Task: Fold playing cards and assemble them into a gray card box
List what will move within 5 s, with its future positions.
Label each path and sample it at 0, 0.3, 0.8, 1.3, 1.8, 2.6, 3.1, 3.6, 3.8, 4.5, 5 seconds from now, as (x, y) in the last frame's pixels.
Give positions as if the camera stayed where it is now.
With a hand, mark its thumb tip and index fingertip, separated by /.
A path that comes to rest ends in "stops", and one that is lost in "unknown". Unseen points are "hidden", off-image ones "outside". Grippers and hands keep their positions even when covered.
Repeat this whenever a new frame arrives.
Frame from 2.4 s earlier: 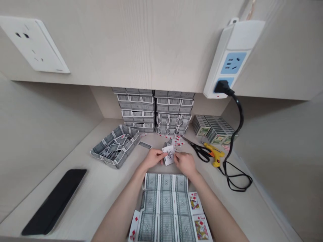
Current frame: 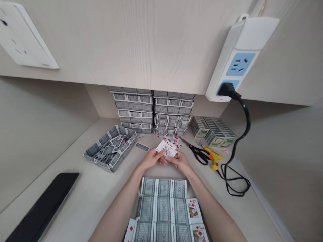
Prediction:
left hand: (165, 151)/(166, 153) (166, 152)/(166, 153) (165, 153)/(163, 158) (168, 159)/(166, 163) (167, 159)/(166, 164) (163, 150)/(161, 146) (165, 152)/(164, 149) (165, 151)/(163, 147) (164, 151)/(162, 148) (166, 152)/(164, 151) (163, 155)/(165, 153)
right hand: (167, 158)/(170, 157) (169, 155)/(168, 156) (170, 154)/(169, 157) (169, 156)/(170, 162) (171, 157)/(172, 164) (170, 153)/(170, 157) (171, 153)/(171, 159) (169, 154)/(168, 155) (168, 155)/(169, 156) (168, 156)/(169, 157) (170, 155)/(171, 157)

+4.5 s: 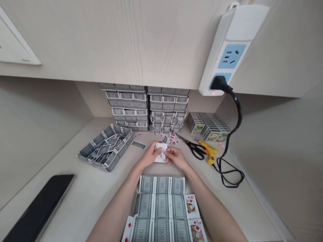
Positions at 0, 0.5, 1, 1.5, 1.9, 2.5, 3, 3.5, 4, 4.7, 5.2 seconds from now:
right hand: (164, 153)/(166, 154) (166, 152)/(168, 154) (168, 150)/(169, 154) (168, 151)/(169, 155) (168, 151)/(170, 155) (167, 151)/(169, 156) (167, 151)/(169, 156) (167, 152)/(170, 157) (167, 152)/(170, 157) (164, 156)/(167, 163) (164, 154)/(167, 163)

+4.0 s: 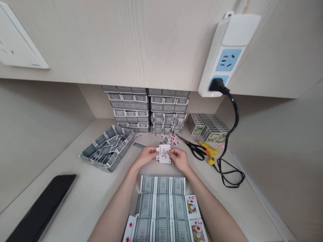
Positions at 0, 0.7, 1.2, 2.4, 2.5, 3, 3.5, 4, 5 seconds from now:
left hand: (161, 153)/(162, 153) (158, 152)/(159, 152) (158, 150)/(158, 151) (160, 149)/(161, 154) (156, 144)/(161, 150) (163, 152)/(163, 155) (162, 150)/(160, 157) (160, 148)/(159, 155) (159, 146)/(159, 156)
right hand: (168, 152)/(170, 157) (164, 156)/(168, 163) (164, 154)/(168, 163) (170, 149)/(170, 156) (170, 149)/(170, 155) (168, 153)/(168, 158) (165, 154)/(167, 161) stops

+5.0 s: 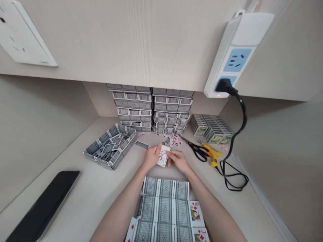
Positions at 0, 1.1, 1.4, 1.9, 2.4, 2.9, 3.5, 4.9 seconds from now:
joker playing cards: (163, 156) (165, 154) (165, 155) (166, 156) (164, 161) (163, 162) stops
left hand: (161, 146)/(161, 155) (163, 148)/(162, 147) (163, 148)/(162, 148) (162, 150)/(164, 150) (163, 153)/(165, 154) (164, 153)/(166, 154) (167, 150)/(161, 155) (167, 152)/(163, 157)
right hand: (168, 152)/(168, 160) (171, 150)/(170, 150) (171, 151)/(170, 150) (171, 152)/(172, 152) (169, 151)/(169, 157) (168, 155)/(170, 157) (164, 155)/(167, 157) (164, 155)/(166, 157)

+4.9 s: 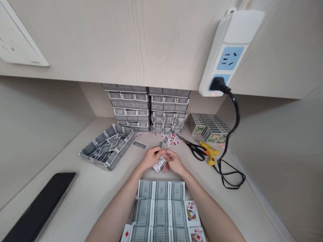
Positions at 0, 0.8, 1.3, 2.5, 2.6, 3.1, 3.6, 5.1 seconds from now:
joker playing cards: (159, 163) (158, 161) (160, 149) (161, 151) (161, 152) (160, 153) (160, 153) (162, 160)
left hand: (164, 152)/(160, 157) (161, 148)/(158, 153) (160, 149)/(156, 150) (159, 147)/(158, 148) (159, 147)/(158, 150) (156, 148)/(155, 151) (156, 149)/(158, 148) (159, 153)/(162, 155)
right hand: (162, 155)/(164, 157) (162, 155)/(163, 156) (164, 153)/(167, 154) (166, 150)/(167, 150) (166, 150)/(167, 151) (165, 150)/(165, 149) (166, 151)/(166, 150) (163, 153)/(160, 158)

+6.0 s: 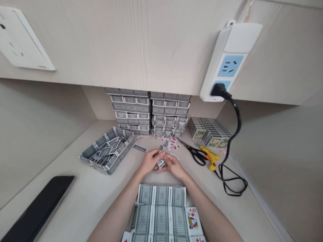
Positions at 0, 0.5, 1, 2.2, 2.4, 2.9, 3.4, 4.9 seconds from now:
left hand: (162, 153)/(164, 155) (162, 153)/(161, 158) (163, 153)/(162, 158) (163, 154)/(167, 155) (164, 154)/(167, 156) (163, 152)/(166, 155) (163, 155)/(165, 151) (160, 154)/(166, 146)
right hand: (163, 157)/(159, 157) (161, 159)/(157, 160) (161, 160)/(157, 160) (160, 159)/(158, 163) (160, 160)/(159, 164) (160, 159)/(159, 163) (159, 158)/(160, 158) (163, 158)/(162, 157)

